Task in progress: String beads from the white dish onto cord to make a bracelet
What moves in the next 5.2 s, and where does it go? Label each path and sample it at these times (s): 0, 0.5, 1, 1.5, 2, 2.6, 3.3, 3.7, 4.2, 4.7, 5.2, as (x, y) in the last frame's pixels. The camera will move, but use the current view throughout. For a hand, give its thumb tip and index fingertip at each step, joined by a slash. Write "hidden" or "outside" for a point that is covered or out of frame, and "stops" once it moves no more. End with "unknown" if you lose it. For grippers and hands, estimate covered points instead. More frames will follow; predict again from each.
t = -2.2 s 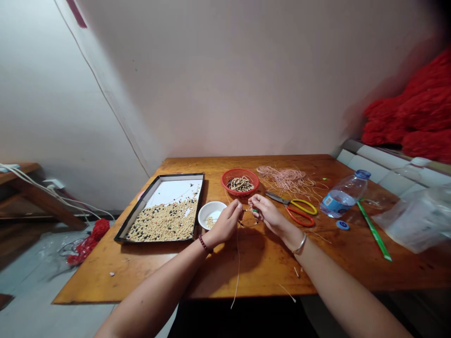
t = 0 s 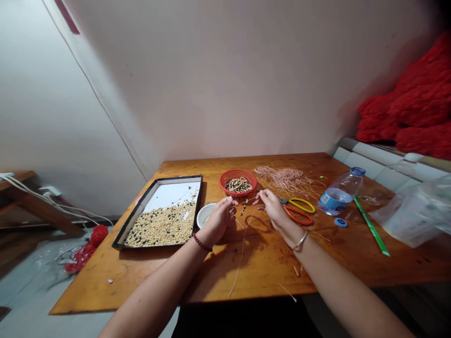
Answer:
beaded bracelet on pink cord: (245, 205) (243, 208) (245, 220) (238, 215) (240, 223) (244, 222) (239, 223) (232, 222) (237, 217) (239, 212) (235, 215)
left hand: (235, 200)/(234, 203) (230, 197)/(230, 202) (231, 200)/(229, 205) (227, 196)/(226, 200) (233, 199)/(229, 207) (237, 204)/(232, 212) (233, 202)/(230, 208) (229, 198)/(226, 205) (232, 200)/(227, 208) (232, 197)/(228, 205) (229, 194)/(225, 202)
right hand: (259, 189)/(259, 196) (257, 192)/(257, 194) (258, 192)/(260, 196) (247, 204)/(248, 212) (247, 204)/(262, 217) (250, 206)/(261, 218) (247, 200)/(249, 211) (240, 207)/(243, 218) (252, 196)/(261, 209) (253, 194)/(262, 207) (244, 209)/(246, 214)

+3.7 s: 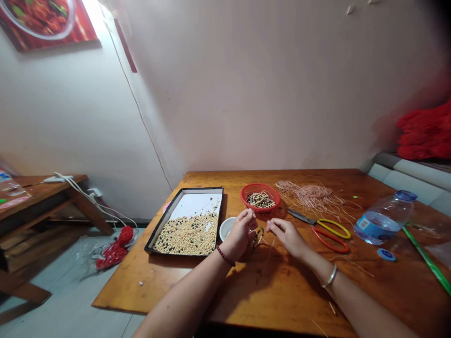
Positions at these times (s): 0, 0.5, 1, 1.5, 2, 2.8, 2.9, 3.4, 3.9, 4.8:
beaded bracelet on pink cord: (258, 237) (263, 232) (266, 228) (261, 230) (268, 230) (261, 226) (260, 227) (257, 228) (258, 227) (263, 225)
right hand: (267, 222)/(269, 234) (279, 212)/(288, 226) (280, 210)/(290, 225) (270, 224)/(271, 230) (272, 219)/(291, 230) (298, 201)/(295, 205) (305, 199)/(305, 203) (301, 210)/(300, 206) (268, 222)/(263, 224) (268, 219)/(268, 222)

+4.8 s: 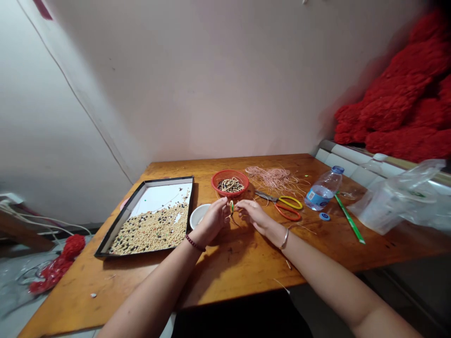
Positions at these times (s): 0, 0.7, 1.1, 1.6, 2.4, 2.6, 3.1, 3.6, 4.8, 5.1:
beaded bracelet on pink cord: (232, 209) (243, 222) (240, 228) (237, 216) (241, 212) (239, 215) (239, 219) (236, 218) (239, 207) (247, 209)
left hand: (230, 199)/(226, 207) (232, 200)/(231, 206) (229, 200)/(227, 203) (238, 208)/(237, 212) (242, 220)/(240, 212) (239, 206)/(241, 201) (243, 212)/(240, 208) (238, 211)/(240, 204) (234, 200)/(236, 206) (228, 198)/(228, 207)
right hand: (237, 204)/(237, 206) (235, 205)/(234, 209) (234, 209)/(232, 219) (240, 198)/(237, 207) (242, 196)/(237, 202) (241, 199)/(237, 205) (237, 204)/(233, 210) (239, 202)/(236, 208) (246, 194)/(242, 200) (252, 189)/(249, 194)

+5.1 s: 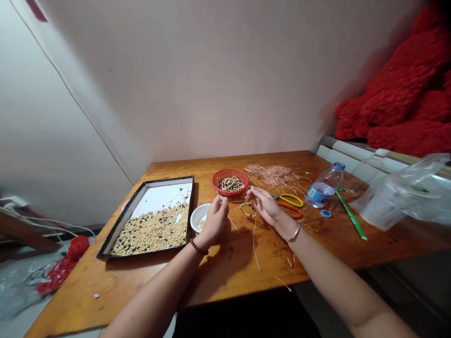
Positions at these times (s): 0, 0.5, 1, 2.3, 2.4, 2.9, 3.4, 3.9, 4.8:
beaded bracelet on pink cord: (247, 208) (246, 204) (258, 197) (244, 219) (243, 217) (244, 214) (244, 214) (244, 213) (244, 207)
left hand: (228, 198)/(227, 207) (230, 201)/(229, 204) (229, 200)/(226, 199) (244, 216)/(241, 207) (242, 214)/(239, 207) (239, 212)/(240, 213) (250, 221)/(242, 220) (246, 218)/(245, 221) (237, 210)/(237, 213)
right hand: (252, 188)/(249, 193) (258, 182)/(255, 190) (276, 176)/(270, 182) (250, 189)/(250, 195) (249, 189)/(249, 195) (248, 190)/(248, 195) (248, 195)/(248, 200) (246, 196)/(247, 205) (252, 190)/(251, 196)

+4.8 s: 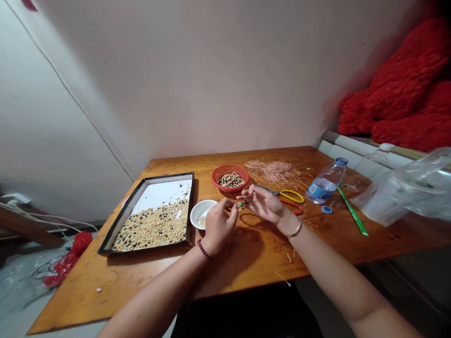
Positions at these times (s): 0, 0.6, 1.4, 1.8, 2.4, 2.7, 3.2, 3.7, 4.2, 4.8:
beaded bracelet on pink cord: (243, 204) (242, 205) (229, 210) (234, 212) (235, 217) (239, 220) (239, 217) (239, 216) (239, 206) (238, 209)
left hand: (236, 207)/(236, 209) (228, 204)/(231, 206) (225, 192)/(226, 202) (228, 196)/(231, 204) (229, 196)/(231, 204) (229, 197)/(232, 205) (230, 199)/(231, 205) (227, 197)/(228, 203) (223, 194)/(227, 201) (224, 191)/(229, 197)
right hand: (251, 187)/(250, 193) (256, 184)/(258, 187) (237, 202)/(250, 211) (241, 192)/(236, 200) (236, 201)/(237, 210) (238, 200)/(244, 209) (235, 201)/(240, 210) (238, 199)/(244, 207) (246, 191)/(247, 198) (249, 187)/(252, 196)

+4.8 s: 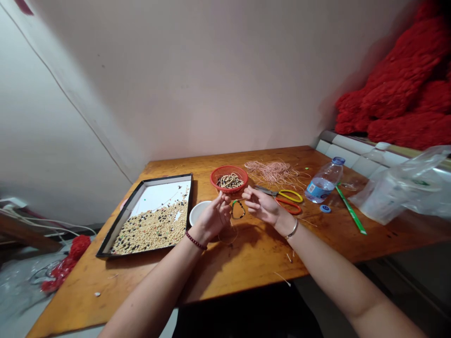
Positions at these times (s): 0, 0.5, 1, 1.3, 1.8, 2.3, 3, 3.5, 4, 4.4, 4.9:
beaded bracelet on pink cord: (237, 209) (232, 212) (239, 213) (238, 213) (226, 211) (235, 201) (237, 196) (242, 194) (274, 151) (275, 68) (247, 50)
right hand: (247, 187)/(251, 197) (239, 199)/(242, 209) (243, 195)/(254, 207) (239, 194)/(246, 204) (241, 197)/(238, 196) (239, 197)/(239, 205) (247, 188)/(247, 191) (250, 186)/(249, 187) (284, 138)/(276, 140) (285, 50)/(281, 52) (245, 32)/(239, 44)

